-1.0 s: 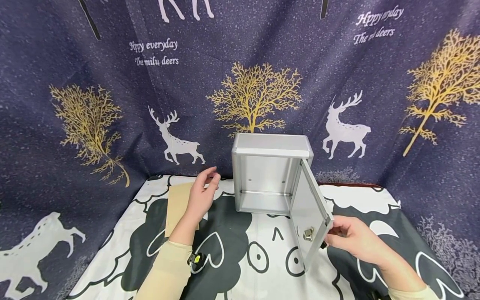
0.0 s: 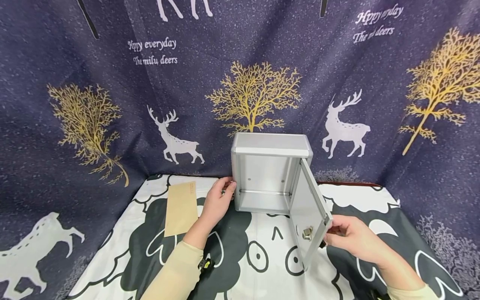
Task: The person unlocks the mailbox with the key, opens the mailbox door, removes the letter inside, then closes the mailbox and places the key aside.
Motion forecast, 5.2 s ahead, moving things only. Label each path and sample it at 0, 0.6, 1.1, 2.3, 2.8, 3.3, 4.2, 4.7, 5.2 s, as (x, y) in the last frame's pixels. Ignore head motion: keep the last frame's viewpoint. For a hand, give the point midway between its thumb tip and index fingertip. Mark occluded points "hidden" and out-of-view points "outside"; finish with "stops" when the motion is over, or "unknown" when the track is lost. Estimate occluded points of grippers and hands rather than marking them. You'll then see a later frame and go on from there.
silver mailbox door with red characters: (309, 213) (306, 212) (297, 213) (281, 201) (275, 197) (271, 192) (268, 186) stops
black-headed keys: (323, 244) (318, 242) (304, 239) (273, 228) (261, 217) (254, 208) (247, 195) stops
right hand: (321, 236) (319, 239) (308, 238) (276, 231) (263, 222) (255, 214) (248, 200) (247, 196) (246, 194)

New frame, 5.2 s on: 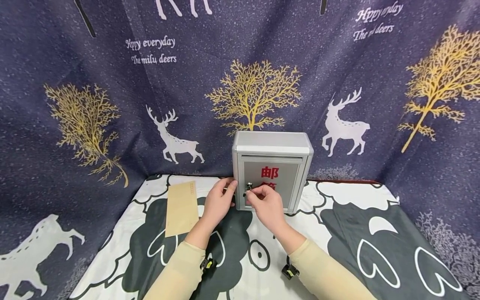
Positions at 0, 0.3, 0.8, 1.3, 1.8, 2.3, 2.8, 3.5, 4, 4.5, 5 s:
black-headed keys: (247, 191) (247, 191) (249, 191) (247, 190) (246, 190) (247, 189) (248, 186) hidden hidden hidden (245, 205)
right hand: (247, 194) (247, 194) (247, 193) (249, 194) (247, 193) (248, 194) (247, 194) (247, 195) (247, 195) (246, 198) (249, 209)

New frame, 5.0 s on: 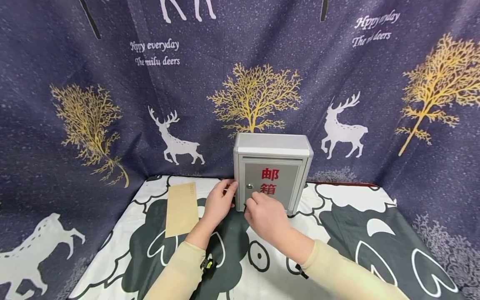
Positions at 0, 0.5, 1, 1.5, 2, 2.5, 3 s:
black-headed keys: (246, 206) (250, 213) (253, 219) (257, 222) (259, 223) stops
right hand: (249, 209) (252, 214) (257, 218) (261, 222) (263, 224) (265, 225) (267, 227)

